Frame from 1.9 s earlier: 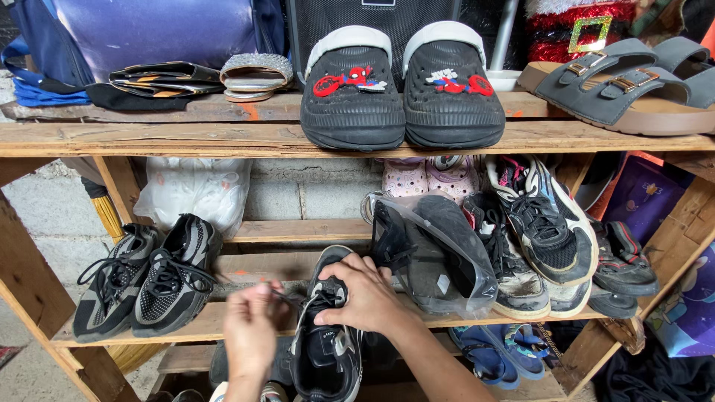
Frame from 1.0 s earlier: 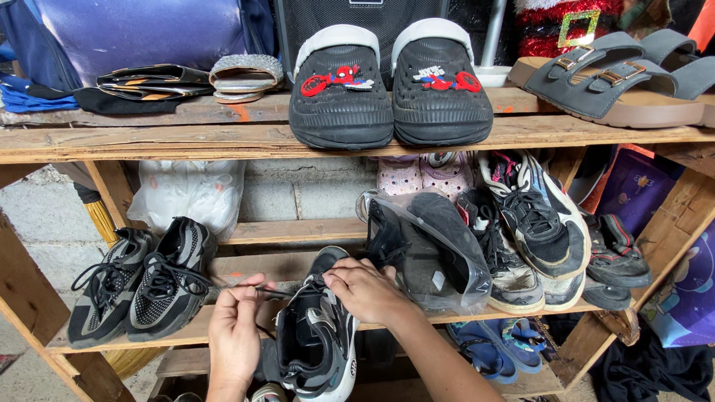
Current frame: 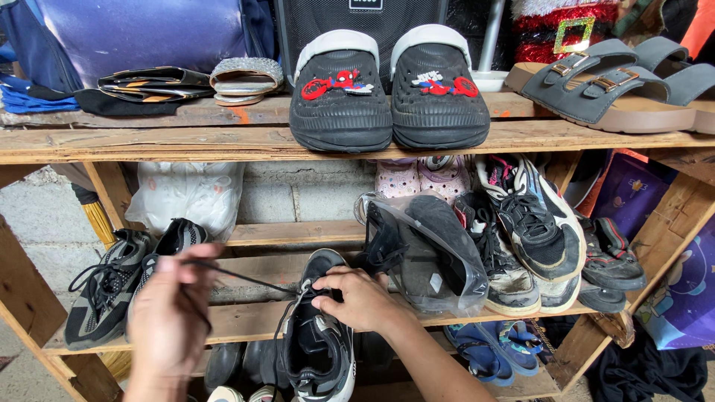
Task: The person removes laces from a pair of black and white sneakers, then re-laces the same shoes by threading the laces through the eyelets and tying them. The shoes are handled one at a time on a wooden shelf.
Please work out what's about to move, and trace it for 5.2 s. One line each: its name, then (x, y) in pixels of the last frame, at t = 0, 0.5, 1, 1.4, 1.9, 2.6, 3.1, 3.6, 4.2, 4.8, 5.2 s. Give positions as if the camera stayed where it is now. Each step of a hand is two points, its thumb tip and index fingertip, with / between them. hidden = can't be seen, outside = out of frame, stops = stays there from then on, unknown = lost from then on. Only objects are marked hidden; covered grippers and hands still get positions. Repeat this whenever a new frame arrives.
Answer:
black shoelace: (255, 280) (305, 295) (312, 303) (306, 296) (312, 296) (317, 299) (320, 301) (319, 300) (320, 299) (328, 295) (335, 280)
left hand: (167, 259)/(188, 282) (282, 280)/(304, 296) (298, 304)/(305, 289) (287, 288)/(292, 278) (305, 302)/(307, 280) (303, 291)/(307, 277) (316, 312)/(316, 305) (317, 313)/(314, 305) (323, 306)/(317, 303) (333, 318)/(319, 293) (283, 314)/(264, 312)
right hand: (315, 307)/(315, 286) (315, 301)/(319, 292) (309, 337)/(324, 295) (311, 323)/(322, 295) (311, 318)/(324, 291) (332, 317)/(341, 326) (333, 297)/(338, 294) (333, 301)/(337, 296) (326, 294)/(329, 295) (334, 282)/(331, 286) (429, 215)/(416, 221)

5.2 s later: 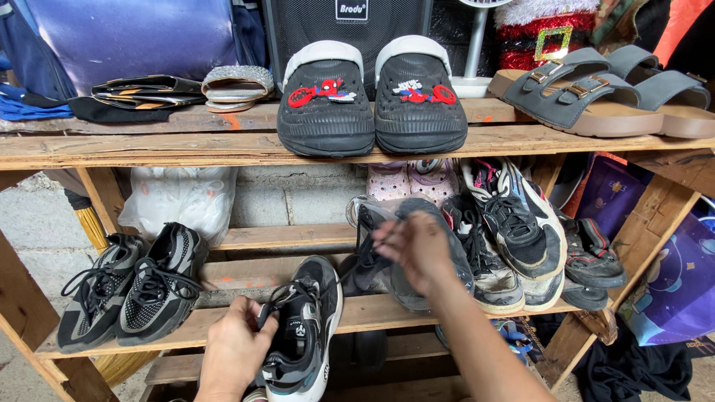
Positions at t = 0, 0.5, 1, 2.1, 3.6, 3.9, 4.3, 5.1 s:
black and white sneaker: (302, 329) (300, 318) (299, 318) (302, 319) (310, 289) (320, 290) (324, 293) (326, 291)
black shoelace: (326, 281) (323, 294) (324, 286) (299, 301) (319, 283) (330, 287) (333, 289) (337, 287)
left hand: (274, 316)/(256, 314) (278, 298)/(262, 306) (271, 300)/(251, 298) (284, 304)/(281, 295) (300, 325)/(300, 323) (321, 326)/(317, 327) (323, 331)/(321, 330) (334, 334)/(329, 339)
right hand: (417, 217)/(405, 223) (339, 303)/(342, 292) (330, 287)/(337, 283) (298, 337)/(316, 291) (338, 301)/(338, 299) (349, 305)/(352, 301) (352, 302)/(348, 299) (352, 298)/(348, 297)

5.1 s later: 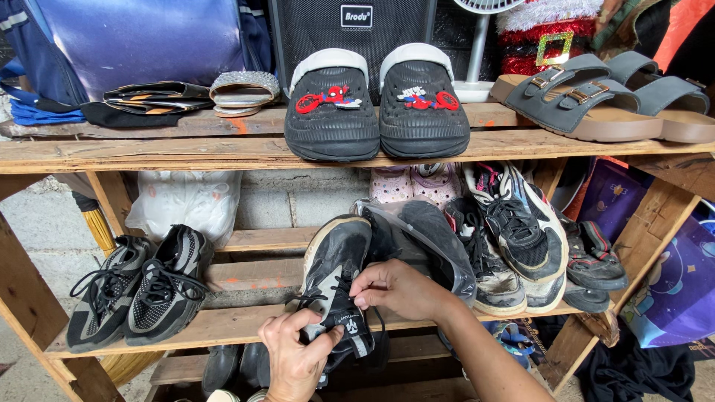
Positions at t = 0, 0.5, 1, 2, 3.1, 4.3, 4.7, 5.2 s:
black and white sneaker: (332, 294) (327, 292) (321, 291) (320, 293) (320, 289) (324, 292) (313, 291) (318, 293)
black shoelace: (343, 290) (340, 290) (332, 288) (328, 291) (333, 292) (318, 299) (306, 298) (305, 298)
left hand: (340, 336)/(335, 341) (333, 330)/(331, 332) (327, 328)/(324, 330) (334, 325)/(331, 328) (327, 327)/(327, 329) (319, 332)/(293, 312) (310, 327)/(290, 317) (302, 330)/(296, 316)
right hand: (357, 301)/(353, 299) (359, 304)/(354, 302) (353, 304)/(350, 301) (338, 313)/(337, 302) (340, 317)/(332, 308) (329, 317)/(330, 312) (310, 314)/(316, 307) (308, 306)/(313, 300)

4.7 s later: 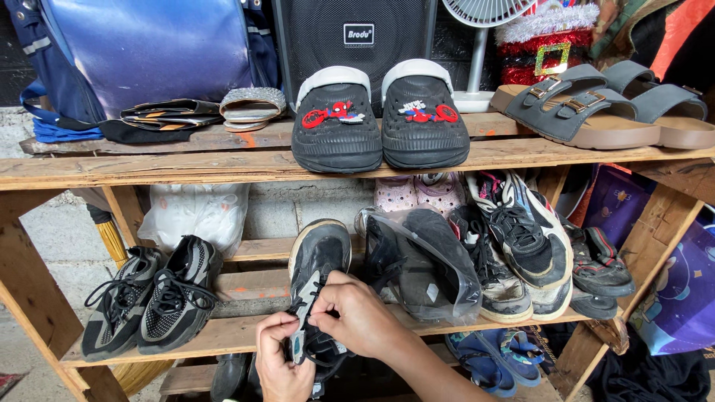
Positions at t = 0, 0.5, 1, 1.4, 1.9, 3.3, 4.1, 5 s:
black and white sneaker: (317, 299) (322, 301) (322, 303) (322, 302) (329, 309) (325, 350) (322, 346) (316, 316)
black shoelace: (309, 307) (309, 307) (309, 314) (309, 313) (306, 302) (325, 330) (307, 300) (328, 292)
left hand: (314, 336)/(294, 326) (306, 339)/(300, 325) (318, 339)/(313, 324) (321, 336)/(315, 326) (319, 331)/(313, 323) (299, 332)/(296, 316) (233, 297)/(212, 286) (297, 314)/(287, 296)
right hand: (314, 323)/(319, 316) (312, 315)/(317, 308) (313, 315)/(312, 312) (318, 319)/(316, 320) (342, 244)/(325, 249) (321, 320)/(324, 314) (324, 302)/(331, 297) (374, 239)/(370, 230)

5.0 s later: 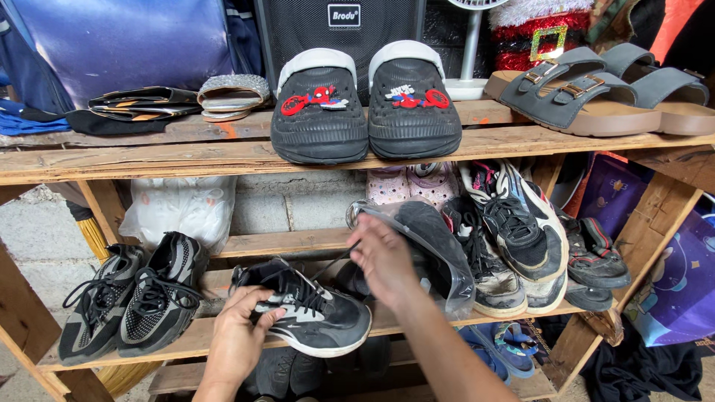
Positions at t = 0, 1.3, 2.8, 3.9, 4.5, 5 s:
black shoelace: (316, 286) (312, 299) (303, 301) (299, 294) stops
left hand: (284, 309)/(273, 291) (292, 314)/(266, 308) (298, 315)/(271, 297) (298, 314)/(294, 294) (299, 313)/(291, 297) (302, 308)/(279, 291)
right hand: (363, 231)/(358, 222) (316, 290)/(311, 286) (310, 298)/(304, 291) (314, 296)/(299, 292) (311, 295)/(303, 288) (303, 305)/(296, 300)

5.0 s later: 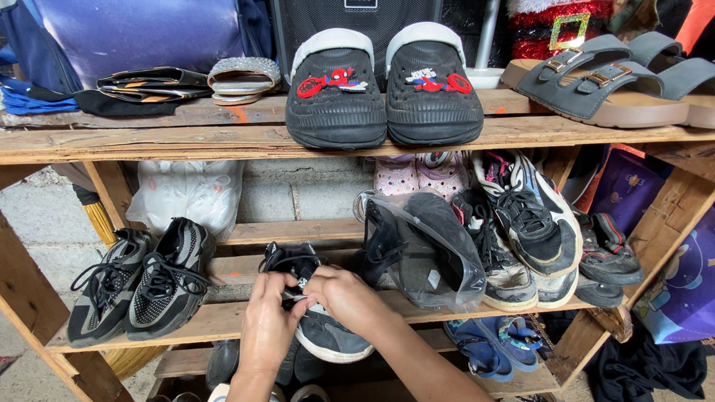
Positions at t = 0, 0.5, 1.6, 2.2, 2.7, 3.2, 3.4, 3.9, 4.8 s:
black and white sneaker: (315, 305) (323, 305) (316, 300) (316, 305) (313, 302) (324, 304) (324, 303) (320, 304) (309, 319)
black shoelace: (307, 286) (323, 280) (307, 276) (316, 290) (312, 287) (317, 287) (328, 273) (322, 279) (317, 294)
left hand: (313, 299)/(290, 282) (313, 304)/(291, 272) (289, 292)/(281, 277) (298, 294)/(277, 279) (294, 289)/(269, 273) (287, 286)/(271, 274) (287, 287)/(269, 271) (296, 312)/(279, 300) (295, 251)/(285, 256)
right hand: (313, 296)/(306, 291) (328, 220)/(321, 216) (314, 285)/(304, 283) (306, 291)/(300, 286) (308, 307)/(305, 281) (303, 272)/(305, 272) (366, 224)/(376, 220) (353, 232)/(350, 233) (342, 328)/(348, 321)

